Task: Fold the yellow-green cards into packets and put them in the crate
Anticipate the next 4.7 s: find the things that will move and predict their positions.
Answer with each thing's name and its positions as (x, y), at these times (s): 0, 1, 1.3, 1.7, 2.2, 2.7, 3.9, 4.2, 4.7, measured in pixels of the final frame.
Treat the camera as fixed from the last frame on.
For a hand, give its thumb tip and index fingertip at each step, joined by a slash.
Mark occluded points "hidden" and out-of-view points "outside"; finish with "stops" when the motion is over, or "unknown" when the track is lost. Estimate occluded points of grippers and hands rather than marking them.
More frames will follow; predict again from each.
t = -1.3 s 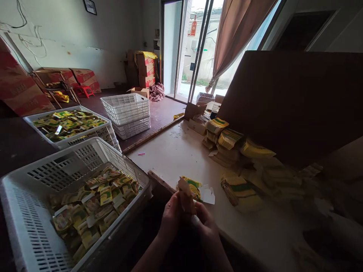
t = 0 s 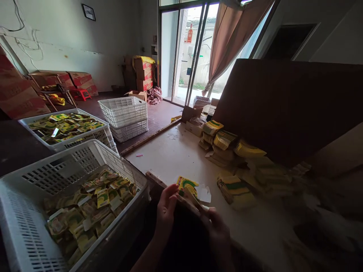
yellow-green card: (196, 203) (194, 207) (198, 208) (193, 206) (188, 208) (123, 180) hidden hidden hidden
yellow-green card: (189, 186) (189, 186) (189, 186) (189, 186) (189, 186) (189, 186) (188, 187) (189, 188) (169, 198)
left hand: (175, 194)/(176, 189) (190, 223)/(194, 199) (189, 223)/(190, 210) (189, 219)/(187, 197) (182, 221)/(186, 200) (127, 183)/(132, 180) (166, 187)/(166, 185) (172, 188)/(170, 187) unknown
right hand: (200, 214)/(198, 214) (193, 210)/(187, 208) (192, 209)/(184, 205) (192, 211)/(191, 196) (192, 214)/(186, 209) (193, 202)/(195, 188) (197, 198)/(192, 187) (197, 196)/(195, 185) (173, 226)/(175, 201)

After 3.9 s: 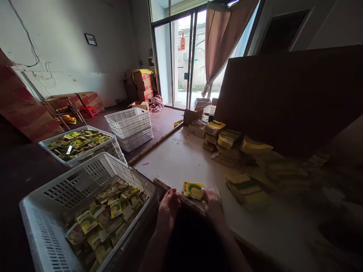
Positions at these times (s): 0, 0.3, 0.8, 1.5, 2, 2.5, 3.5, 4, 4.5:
yellow-green card: (194, 190) (195, 190) (174, 204) (187, 204) (198, 201) (208, 208) (197, 209) (140, 187) hidden
right hand: (207, 201)/(200, 190) (207, 199)/(203, 187) (185, 232)/(184, 206) (195, 208)/(192, 211) (197, 212)/(194, 205) (198, 208)/(191, 199) unknown

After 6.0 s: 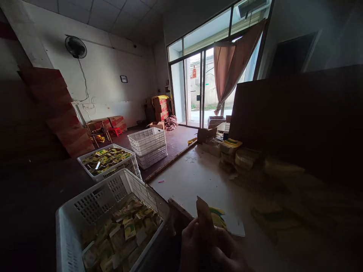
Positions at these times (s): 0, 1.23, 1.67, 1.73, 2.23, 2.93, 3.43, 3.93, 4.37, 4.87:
yellow-green card: (205, 219) (220, 231) (236, 244) (237, 244) (226, 237) (219, 248) (171, 203) hidden hidden hidden
yellow-green card: (217, 217) (217, 217) (217, 217) (217, 217) (217, 217) (217, 217) (217, 217) (213, 217) (219, 216) (183, 226)
left hand: (200, 220)/(207, 226) (223, 266)/(210, 230) outside/(231, 235) outside/(230, 236) (227, 255)/(223, 247) (219, 269)/(216, 239) (171, 207)/(171, 204) (194, 211)/(197, 216) (197, 220)/(196, 212) (177, 222)/(183, 220)
right hand: (210, 238)/(202, 231) (230, 237)/(240, 218) (225, 243)/(215, 236) (226, 246)/(215, 237) (218, 244)/(213, 225) (221, 260)/(214, 254) (220, 227)/(221, 214) (225, 230)/(221, 220) (220, 227)/(230, 213) (195, 266)/(189, 234)

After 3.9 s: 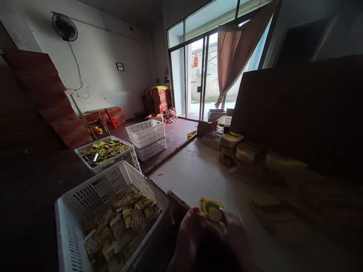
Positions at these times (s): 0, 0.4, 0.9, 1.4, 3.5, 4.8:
yellow-green card: (212, 209) (219, 210) (183, 221) (203, 216) (230, 235) (215, 232)
left hand: (194, 204)/(196, 208) (196, 213)/(195, 205) (176, 215)/(182, 212) unknown
right hand: (222, 222)/(219, 212) (219, 219)/(229, 206) (194, 257)/(188, 226) (208, 237)/(202, 220) (217, 243)/(212, 217) (215, 243)/(209, 237)

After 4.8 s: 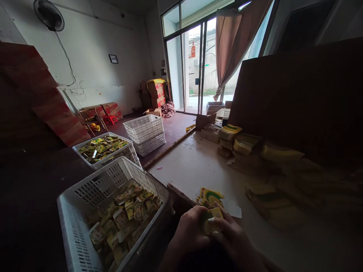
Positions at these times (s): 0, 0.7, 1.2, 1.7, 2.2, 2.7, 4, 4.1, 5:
yellow-green card: (212, 198) (212, 198) (212, 198) (212, 198) (210, 198) (223, 199) (195, 210) (192, 210) (187, 212)
right hand: (213, 230)/(208, 225) (213, 222)/(208, 213) (218, 216)/(220, 199) (221, 209)/(216, 198) (220, 210)/(216, 198) (223, 206)/(231, 197) (202, 226)/(207, 206) (201, 227)/(206, 207) (193, 242)/(191, 223)

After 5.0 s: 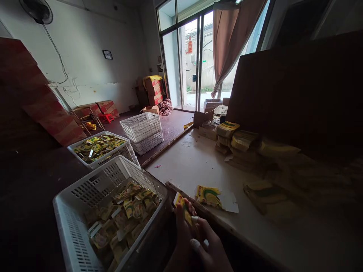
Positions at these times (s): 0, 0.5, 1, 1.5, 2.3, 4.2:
yellow-green card: (186, 210) (211, 204) (216, 211) (226, 221) (215, 222) hidden
yellow-green card: (209, 196) (209, 196) (209, 196) (209, 196) (209, 196) (185, 213)
left hand: (179, 204)/(187, 202) (191, 202)/(192, 191) (216, 232)/(207, 206) (220, 246)/(216, 219) (212, 240)/(214, 214) (174, 203)/(184, 199)
right hand: (193, 238)/(190, 219) (224, 212)/(220, 212) (221, 216)/(230, 196) (208, 216)/(200, 205) (220, 230)/(213, 227) (195, 243)/(194, 211)

